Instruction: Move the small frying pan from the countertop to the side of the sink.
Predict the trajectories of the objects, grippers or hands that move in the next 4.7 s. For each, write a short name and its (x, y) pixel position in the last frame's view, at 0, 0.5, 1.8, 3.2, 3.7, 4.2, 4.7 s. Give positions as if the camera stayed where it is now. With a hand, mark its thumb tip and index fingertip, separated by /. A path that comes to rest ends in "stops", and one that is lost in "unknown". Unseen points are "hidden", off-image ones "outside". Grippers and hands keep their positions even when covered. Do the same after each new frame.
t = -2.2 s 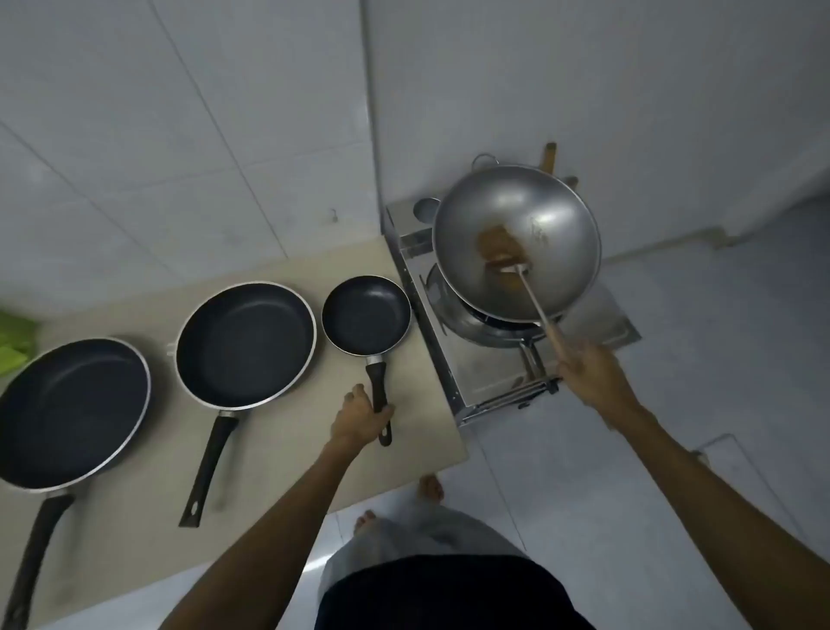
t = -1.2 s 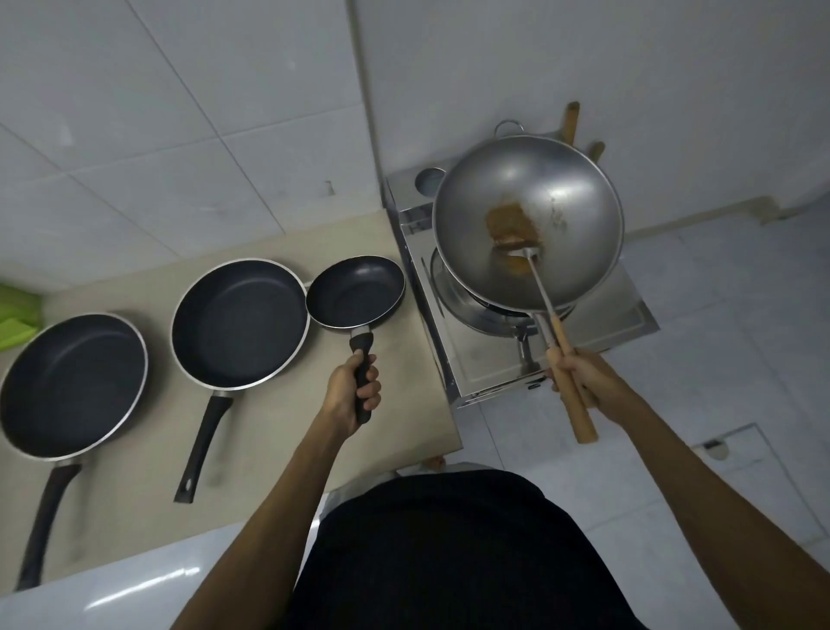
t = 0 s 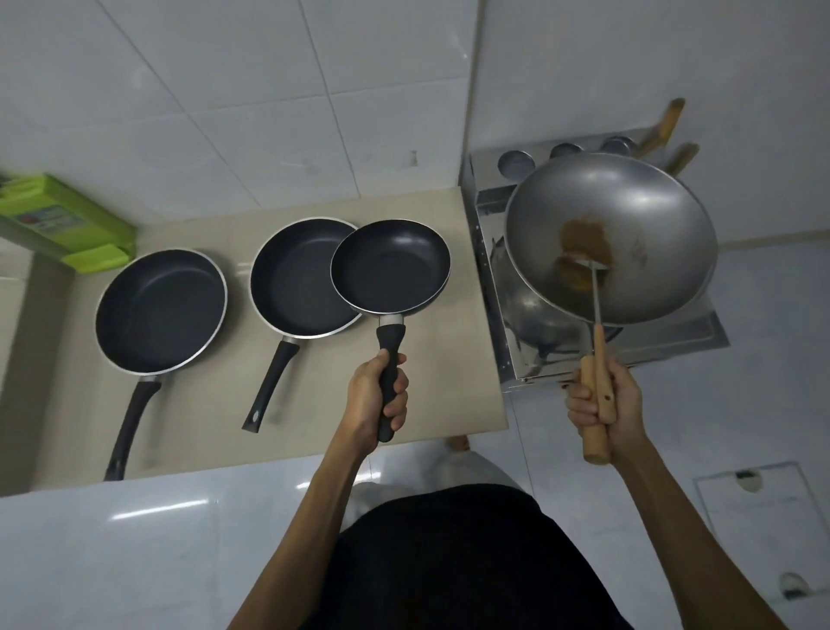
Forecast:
small black frying pan: (390, 270) (118, 369) outside outside outside outside outside
steel wok with spatula: (610, 239) (418, 299) outside outside outside outside outside
left hand: (385, 354)/(403, 362) (161, 454)/(192, 455) outside outside outside outside outside
right hand: (603, 355)/(576, 378) (460, 437)/(426, 474) outside outside outside outside outside

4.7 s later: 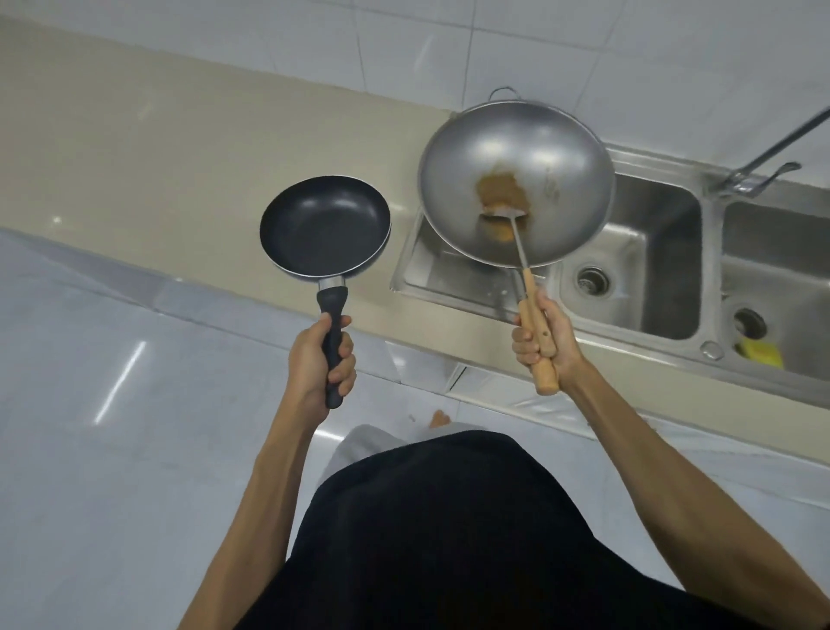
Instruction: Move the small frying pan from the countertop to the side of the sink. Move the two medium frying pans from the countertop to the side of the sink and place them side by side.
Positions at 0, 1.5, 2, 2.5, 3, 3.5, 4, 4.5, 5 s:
small black frying pan: (326, 230) (335, 121) (340, 129) (347, 142) (347, 143) (334, 143) (334, 143) hidden hidden
steel wok with spatula: (516, 184) (503, 169) (506, 172) (510, 175) (509, 173) (486, 176) (486, 176) (486, 176) hidden
left hand: (328, 320)/(350, 326) (336, 188)/(336, 206) (341, 208)/(333, 214) (341, 225)/(340, 226) (337, 233)/(335, 224) (390, 228)/(394, 199) (542, 287)/(547, 255) (803, 517)/(794, 460) outside
right hand: (533, 297)/(519, 328) (444, 299)/(451, 304) (453, 303)/(458, 306) (453, 306)/(465, 310) (444, 308)/(470, 306) (456, 296)/(490, 311) (617, 362)/(647, 379) outside outside

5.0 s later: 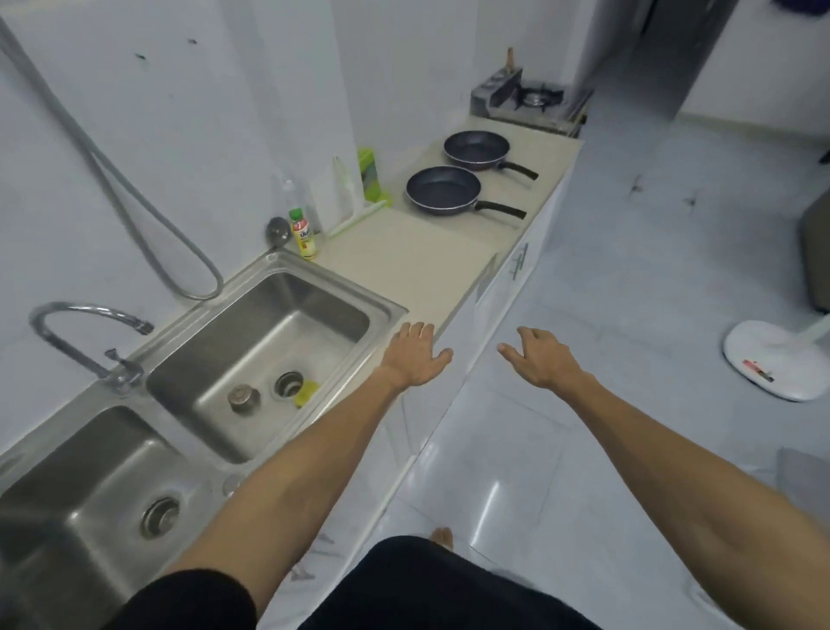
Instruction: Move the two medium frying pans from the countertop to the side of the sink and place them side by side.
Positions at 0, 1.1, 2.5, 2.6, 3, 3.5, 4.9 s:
medium black frying pan: (445, 190) (445, 190) (445, 206) (445, 202) (444, 193) (448, 196) (431, 296)
medium black frying pan: (477, 149) (477, 149) (477, 149) (485, 159) (482, 161) (483, 161) (439, 195)
left hand: (447, 351)/(426, 331) (563, 214)/(540, 208) (508, 187)/(518, 199) (506, 182)/(517, 192) (506, 168)/(515, 171) (510, 168)/(521, 171) (571, 256)/(578, 256)
right hand: (501, 346)/(523, 334) (597, 222)/(600, 214) (543, 170)/(543, 168) (534, 166)/(537, 170) (522, 160)/(525, 168) (527, 149)/(534, 154) (550, 179)/(568, 189)

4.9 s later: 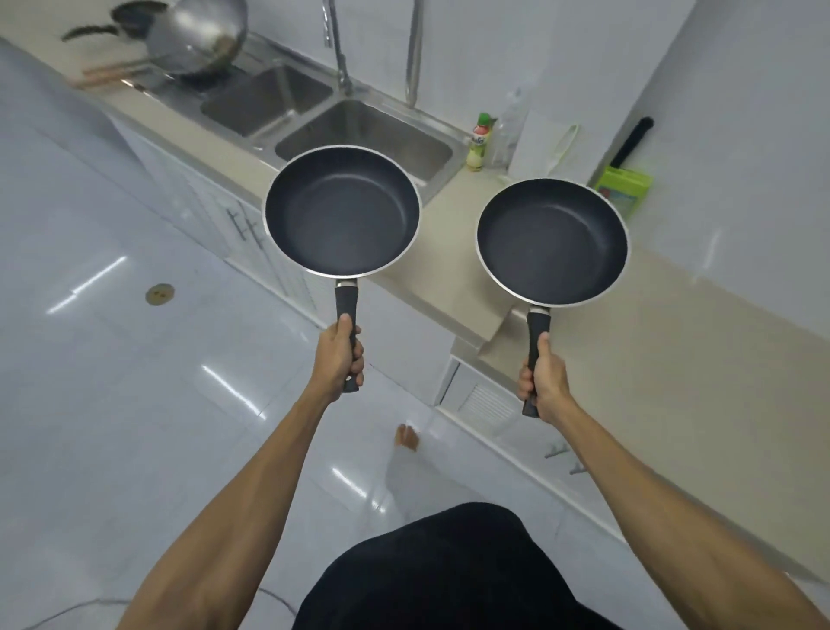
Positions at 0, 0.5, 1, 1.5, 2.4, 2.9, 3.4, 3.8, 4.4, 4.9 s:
medium black frying pan: (342, 214) (172, 158) (24, 99) outside outside outside outside outside outside outside
medium black frying pan: (552, 244) (366, 168) (239, 121) (131, 53) (27, 9) (31, 16) (56, 10) (68, 9) (74, 5) (75, 5)
left hand: (346, 317)/(358, 336) (215, 267)/(233, 282) (100, 210)/(122, 225) outside outside outside outside outside outside outside
right hand: (544, 334)/(530, 363) (385, 227)/(384, 255) (252, 159)/(255, 184) (114, 92)/(119, 119) outside outside outside outside outside outside

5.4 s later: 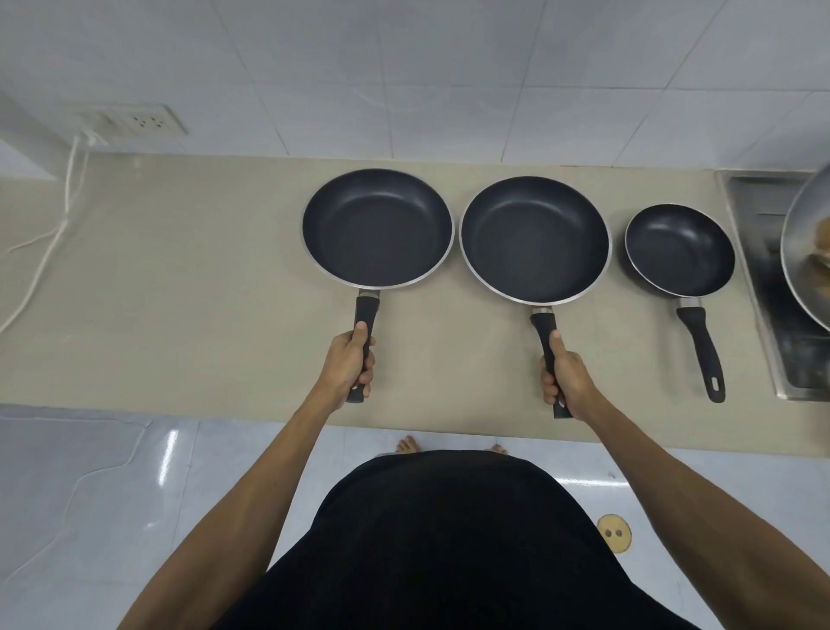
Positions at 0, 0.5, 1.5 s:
left hand: (363, 321)/(373, 347) (367, 314)/(376, 338) (380, 339)/(367, 340)
right hand: (554, 330)/(549, 370) (556, 327)/(552, 369) (529, 348)/(544, 356)

